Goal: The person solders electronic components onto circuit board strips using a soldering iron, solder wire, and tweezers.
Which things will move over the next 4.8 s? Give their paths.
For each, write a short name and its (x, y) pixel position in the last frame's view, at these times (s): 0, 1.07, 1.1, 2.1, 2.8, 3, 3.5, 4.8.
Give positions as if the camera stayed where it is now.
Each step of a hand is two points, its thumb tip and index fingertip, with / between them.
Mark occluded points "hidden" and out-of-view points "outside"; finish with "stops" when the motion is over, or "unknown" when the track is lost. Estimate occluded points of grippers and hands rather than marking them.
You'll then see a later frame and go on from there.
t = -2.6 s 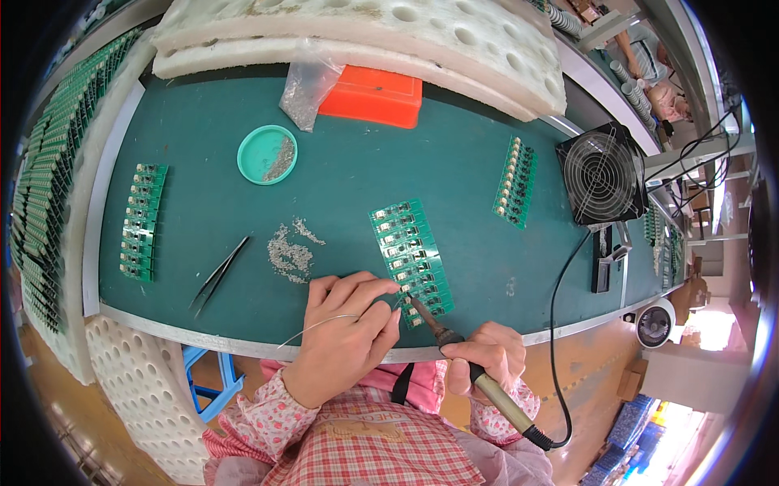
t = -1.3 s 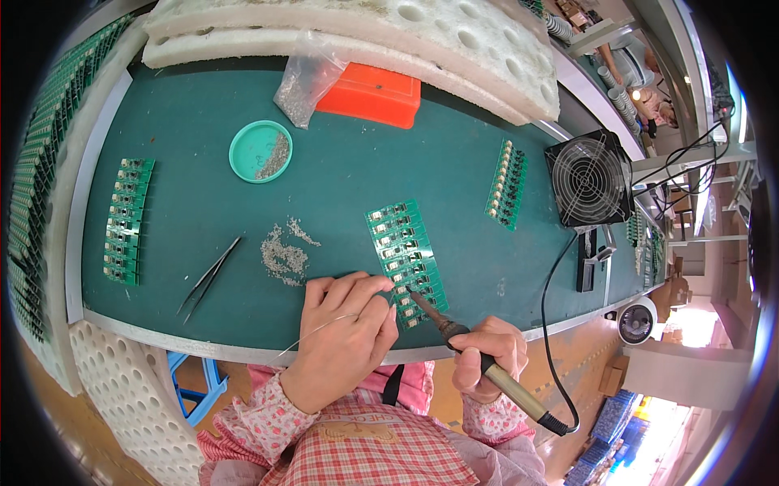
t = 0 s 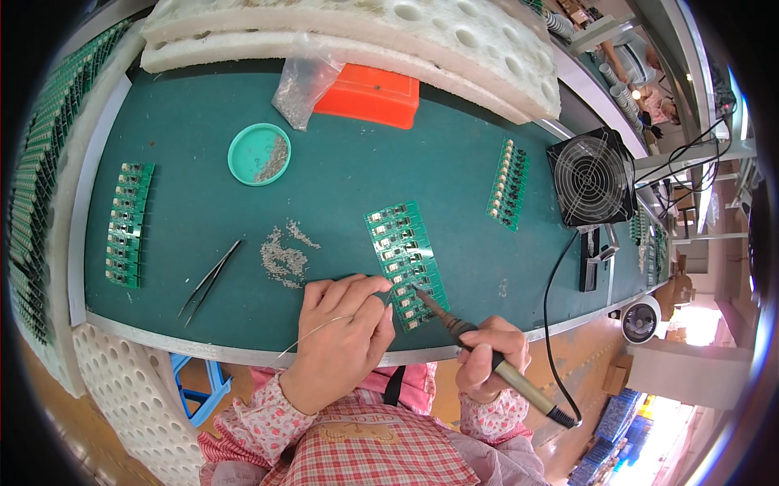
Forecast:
soldering iron: (489, 354) (486, 344) (482, 343) (436, 358) (487, 302) (484, 330) (483, 332) (447, 333)
solder wire: (329, 322) (319, 310) (319, 309) (324, 314) (332, 309) (318, 314) (316, 311) (331, 355)
green circuit board strip: (407, 264) (407, 264) (407, 264) (407, 264) (414, 254) (409, 275) (404, 276) (400, 284)
left hand: (385, 314)/(378, 311) (373, 300)/(368, 303) (374, 300)/(369, 303) (380, 299)/(374, 299) (391, 293)/(382, 299) (380, 307)/(368, 316) (377, 304)/(366, 311) (389, 350)/(382, 350)
right hand: (468, 339)/(474, 333) (458, 325)/(464, 323) (455, 326)/(460, 323) (417, 331)/(422, 328) (463, 296)/(476, 280) (465, 324)/(473, 312) (471, 321)/(463, 317) (428, 337)/(429, 323)

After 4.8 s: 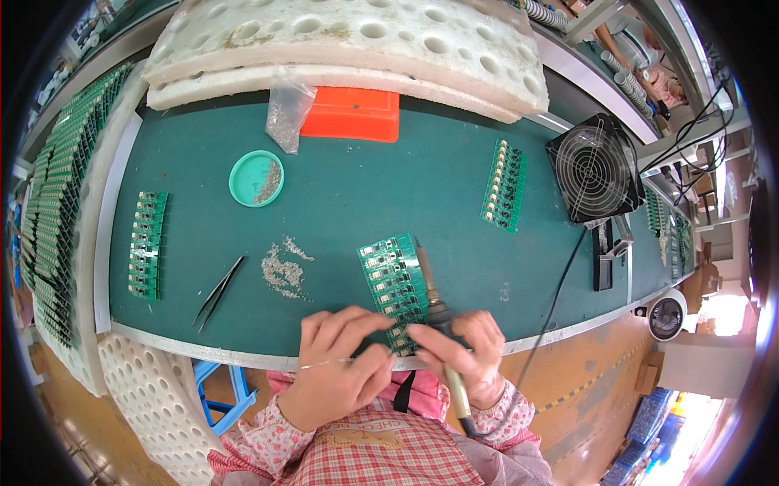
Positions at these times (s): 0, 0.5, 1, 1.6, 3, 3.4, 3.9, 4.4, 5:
soldering iron: (444, 340) (486, 335) (460, 359) (448, 361) (474, 345) (466, 351) (569, 341) (632, 291) (495, 346)
solder wire: (331, 361) (313, 331) (320, 325) (321, 326) (320, 323) (317, 323) (328, 322) (335, 322) (315, 314)
green circuit board strip: (397, 293) (399, 295) (399, 295) (399, 295) (399, 295) (399, 295) (401, 293) (414, 292) (414, 292)
left hand: (387, 357)/(379, 356) (364, 329)/(355, 335) (374, 322)/(363, 330) (376, 322)/(364, 331) (374, 321)/(363, 326) (373, 321)/(363, 325) (390, 348)/(365, 327) (393, 329)/(374, 324) (373, 311)/(362, 318)
right hand: (428, 344)/(423, 330) (450, 334)/(467, 325) (427, 345)/(443, 341) (419, 347)/(434, 343) (452, 334)/(461, 330) (445, 342)/(455, 336) (576, 331)/(574, 323) (627, 274)/(632, 265) (471, 331)/(485, 327)

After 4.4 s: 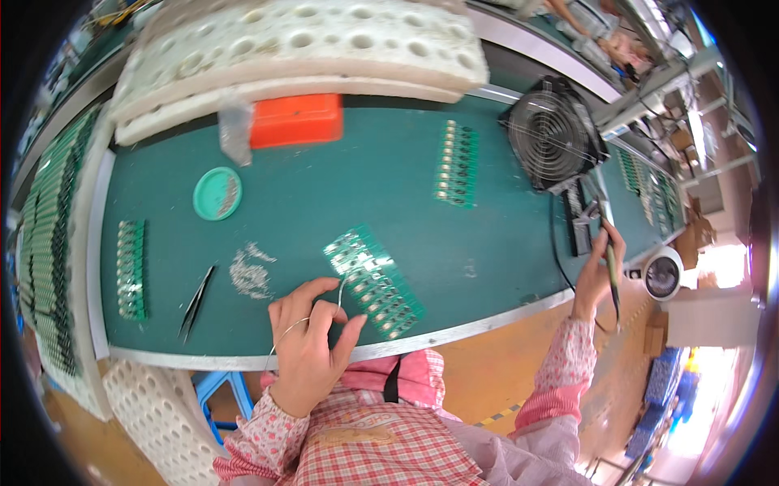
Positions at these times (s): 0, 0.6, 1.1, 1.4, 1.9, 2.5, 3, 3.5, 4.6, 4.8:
soldering iron: (609, 249) (454, 324) (420, 329) (410, 334) (393, 352) (441, 319) (437, 315) (447, 321) (434, 289) (410, 299)
solder wire: (299, 321) (281, 316) (292, 317) (297, 318) (298, 321) (291, 320) (291, 318) (290, 317) (172, 336) (151, 336)
black tweezers: (196, 303) (196, 303) (196, 303) (196, 303) (196, 303) (196, 303) (196, 303) (196, 303) (200, 298) (180, 304)
left hand: (357, 322)/(336, 318) (333, 306)/(324, 314) (344, 306)/(331, 312) (346, 306)/(334, 309) (346, 308)/(336, 305) (343, 304)/(332, 306) (344, 305)/(333, 304) (341, 304)/(331, 308) (199, 323)/(190, 301) (188, 315)/(184, 302)
right hand: (601, 233)/(605, 223) (428, 312)/(440, 306) (388, 317)/(400, 309) (381, 320)/(389, 313) (374, 328)/(374, 326) (409, 307)/(424, 302) (405, 304)/(420, 299) (416, 307)/(433, 303) (411, 301)/(418, 274) (385, 313)/(395, 279)

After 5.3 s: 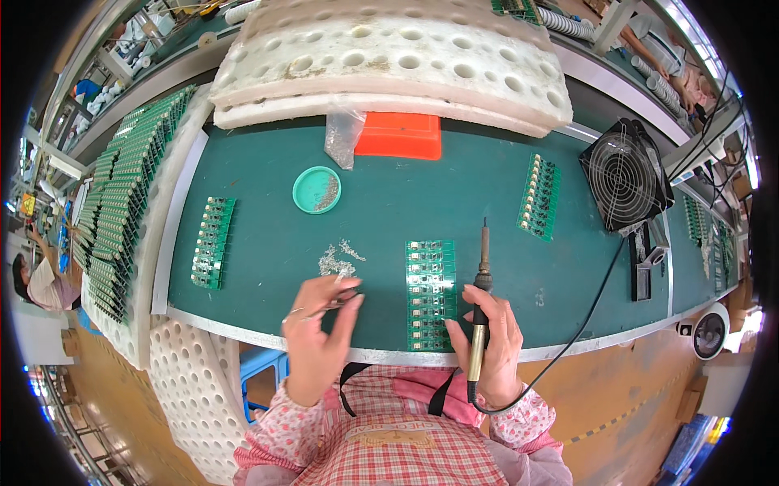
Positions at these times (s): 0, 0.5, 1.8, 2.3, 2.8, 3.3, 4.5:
soldering iron: (480, 311) (478, 312) (473, 313) (464, 312) (459, 314) (460, 315) (490, 334)
solder wire: (307, 313) (343, 298) (345, 306) (345, 305) (347, 302) (344, 293) (347, 295)
black tweezers: (333, 303) (375, 288) (377, 293) (377, 292) (376, 288) (371, 283) (385, 290)
left hand: (350, 297)/(349, 282) (393, 290)/(393, 278) (395, 291)/(397, 276) (394, 289)/(395, 275) (397, 284)/(396, 274) (388, 281)/(387, 275) (398, 286)/(404, 274)
right hand: (447, 324)/(469, 287) (447, 328)/(469, 295) (443, 330)/(461, 295) (437, 332)/(452, 296) (437, 333)/(447, 299) (439, 332)/(448, 297) (465, 325)/(476, 319)

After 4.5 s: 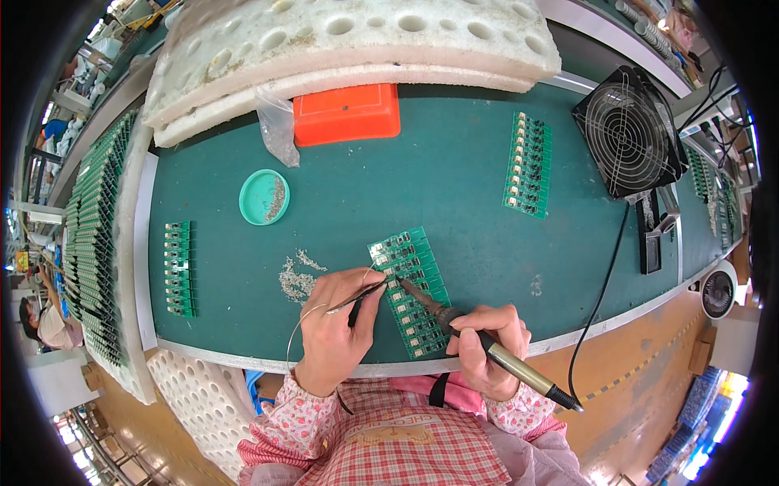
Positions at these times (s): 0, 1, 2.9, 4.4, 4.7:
black tweezers: (358, 295) hidden (359, 304) (356, 302) (343, 302)

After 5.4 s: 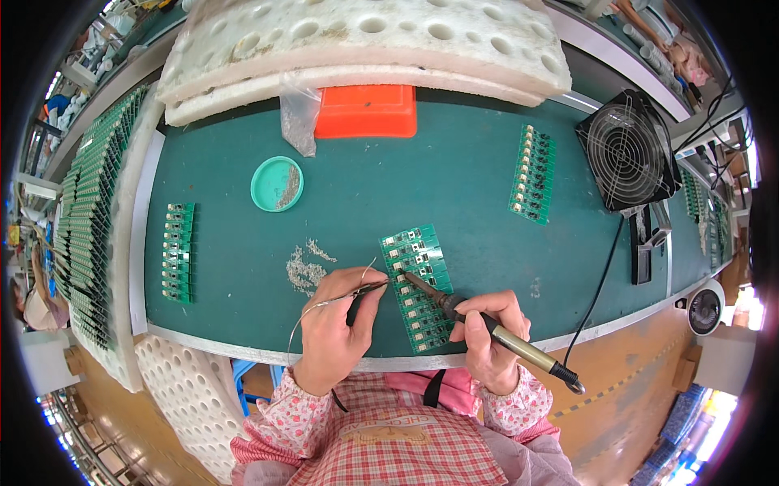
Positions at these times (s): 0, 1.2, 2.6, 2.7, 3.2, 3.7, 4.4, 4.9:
soldering iron: (484, 323) (478, 329) (491, 330) (490, 330) (514, 331) (501, 327) (478, 331) (490, 341)
solder wire: (321, 304) (330, 302) (320, 310) (311, 316) (329, 355) (345, 315) (355, 309) (353, 307)
black tweezers: (358, 290) (369, 286) (355, 293) (348, 301) (398, 339) (405, 340) stops
left hand: (369, 288)/(373, 280) (384, 285)/(387, 268) (373, 292)/(371, 276) (363, 297)/(360, 282) (352, 343)/(366, 320) (386, 306)/(380, 297) (394, 297)/(386, 294) (389, 298)/(381, 295)
right hand: (460, 309)/(467, 305) (448, 317)/(456, 311) (466, 319)/(473, 312) (470, 318)/(476, 311) (494, 320)/(498, 314) (472, 319)/(480, 312) (450, 317)/(454, 310) (462, 324)/(468, 317)

